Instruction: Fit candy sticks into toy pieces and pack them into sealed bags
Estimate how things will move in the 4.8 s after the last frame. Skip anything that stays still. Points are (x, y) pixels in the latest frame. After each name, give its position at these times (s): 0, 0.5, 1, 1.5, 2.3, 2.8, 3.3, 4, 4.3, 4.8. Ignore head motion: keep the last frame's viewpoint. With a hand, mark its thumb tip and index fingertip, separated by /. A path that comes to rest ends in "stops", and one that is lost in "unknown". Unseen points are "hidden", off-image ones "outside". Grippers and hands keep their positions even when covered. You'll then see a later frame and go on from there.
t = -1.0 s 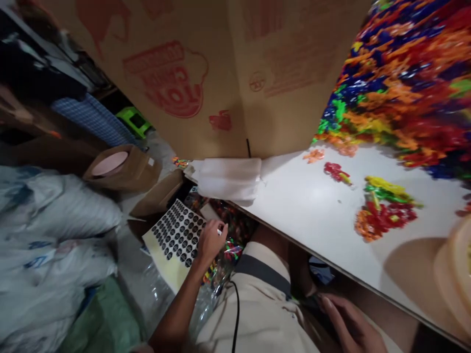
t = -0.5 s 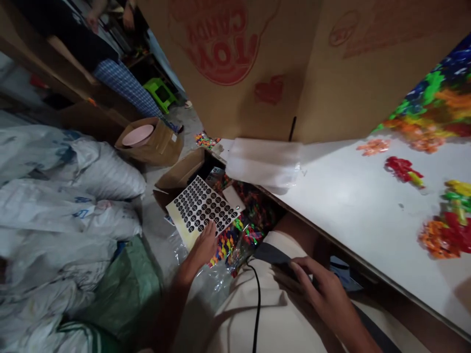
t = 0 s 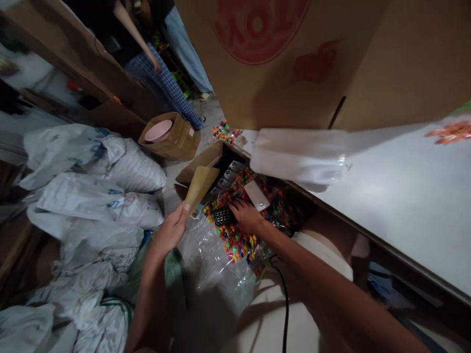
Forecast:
sheet of round black stickers: (200, 186) (200, 193) (236, 210) (319, 190) stops
black patterned cards: (224, 217) (220, 218) (389, 179) (376, 166) (372, 226) (228, 212) hidden hidden hidden hidden
red toy with candy stick: outside outside outside outside outside outside outside outside (451, 215) (451, 215)
pale orange toy piece: (450, 132) (450, 132) (450, 132) (450, 132) (450, 132) (450, 132) (450, 132) (457, 185) (437, 190) (437, 190)
left hand: (189, 205)/(194, 202) (189, 215)/(195, 211) (253, 240)/(251, 221) (301, 214)/(299, 201) (374, 226)/(350, 214) (226, 201)/(228, 205) (339, 224)/(341, 234) outside outside outside
right hand: (230, 223)/(227, 211) (230, 224)/(225, 210) (382, 210)/(420, 179) (354, 184)/(390, 170) (358, 254)/(382, 228) (372, 280)/(357, 271) unknown

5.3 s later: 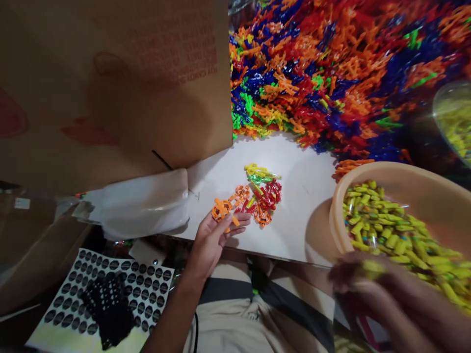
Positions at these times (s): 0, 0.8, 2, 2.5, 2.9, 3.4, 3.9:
pale orange toy piece: (241, 195) (241, 195) (241, 195) (241, 195) (242, 192) (247, 230) (278, 312)
orange toy piece: (224, 211) (242, 270) (242, 258) (235, 215) (227, 223) stops
yellow candy stick: (372, 267) (259, 285) (252, 270) (233, 231) (227, 231) stops
yellow candy stick: hidden hidden hidden hidden hidden (294, 273) (302, 334)
left hand: (238, 215)/(235, 213) (248, 285)/(263, 259) (244, 260)/(257, 252) (228, 203)/(227, 193) (243, 196)/(241, 188) (258, 229)/(248, 214) (292, 326)/(297, 294)
right hand: (344, 273)/(322, 255) (254, 304)/(246, 280) (254, 283)/(250, 278) (363, 241)/(362, 249) (369, 254)/(365, 262) (301, 292)/(291, 273) outside/(297, 331)

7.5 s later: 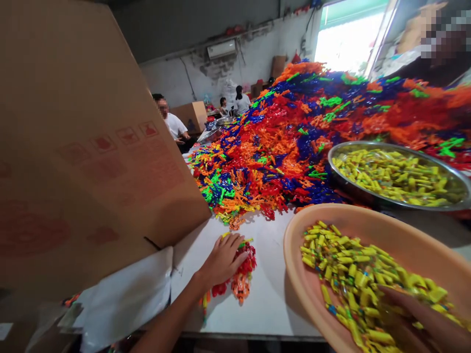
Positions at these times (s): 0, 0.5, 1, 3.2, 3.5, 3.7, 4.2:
orange toy piece: hidden (234, 215) (263, 236) (236, 277) (236, 277) hidden hidden
yellow candy stick: hidden hidden (361, 300) (247, 281) stops
yellow toy piece: hidden hidden hidden (235, 207) (233, 214) (253, 224) (297, 248)
left hand: (246, 255)/(248, 243) (237, 230)/(240, 223) (267, 243)/(270, 243) (245, 221)/(238, 221) (236, 213)/(238, 216) (258, 227)/(261, 229) (304, 246)/(305, 246)

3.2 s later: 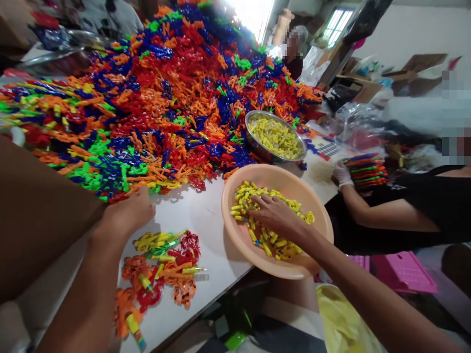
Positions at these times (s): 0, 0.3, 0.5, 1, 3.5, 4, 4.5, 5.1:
yellow toy piece: (151, 188) (150, 198) (185, 204) (244, 216) (153, 259) stops
green toy piece: hidden hidden hidden (148, 208) (200, 210) (224, 220) (224, 220) (239, 231)
yellow candy stick: hidden hidden hidden hidden hidden (244, 225) (239, 226) (260, 228)
left hand: (170, 202)/(159, 205) (155, 197)/(159, 199) (194, 207)/(196, 207) (248, 212)/(243, 209) (213, 223)/(213, 221) (229, 227)/(227, 235) (230, 230)/(224, 240) (244, 244)/(246, 238)
right hand: (256, 217)/(250, 218) (251, 217)/(252, 220) (250, 219)/(255, 218) (264, 211)/(261, 219) (254, 230)/(253, 233) (249, 233)/(244, 225) (252, 237)/(237, 227) (252, 235)/(258, 228)

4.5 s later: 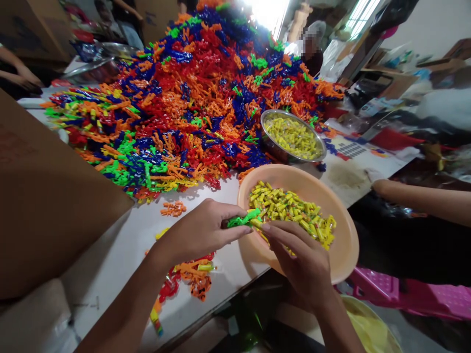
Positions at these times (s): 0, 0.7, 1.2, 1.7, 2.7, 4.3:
green toy piece: (244, 219) (257, 231) (186, 261) (190, 254) stops
yellow candy stick: (259, 226) (280, 230) (209, 254) hidden hidden hidden
orange toy piece: (174, 208) (174, 208) (180, 206) (194, 205) (242, 202) (173, 262)
yellow candy stick: hidden hidden hidden (266, 234) (265, 214) (185, 267)
left hand: (250, 229)/(244, 239) (264, 244)/(266, 238) (190, 205)/(191, 208) unknown
right hand: (273, 238)/(259, 227) (272, 235)/(277, 229) (206, 253)/(208, 256) (271, 231)/(258, 229) (268, 229)/(268, 217) (185, 269)/(192, 272)

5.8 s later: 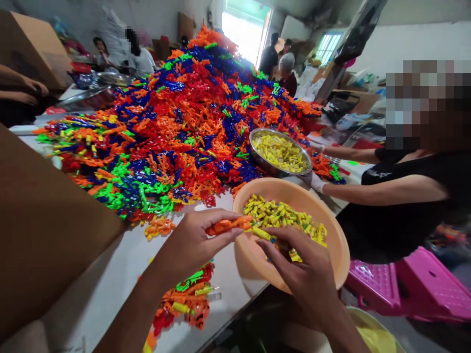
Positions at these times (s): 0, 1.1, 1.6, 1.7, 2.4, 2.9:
orange toy piece: (231, 226) (239, 236) (172, 278) (174, 270) hidden hidden
yellow candy stick: (262, 233) (267, 233) (187, 271) hidden hidden hidden
orange toy piece: (159, 228) (159, 228) (166, 222) (165, 223) (204, 209) (242, 217)
left hand: (241, 229)/(245, 224) (237, 243)/(250, 225) (165, 231)/(171, 226) (165, 232)/(168, 229) (209, 207)/(206, 199) (251, 214)/(246, 206)
right hand: (262, 240)/(262, 236) (263, 239)/(264, 231) (193, 278)/(191, 265) (221, 255)/(217, 252) (254, 223)/(251, 225) (273, 246)/(268, 236)

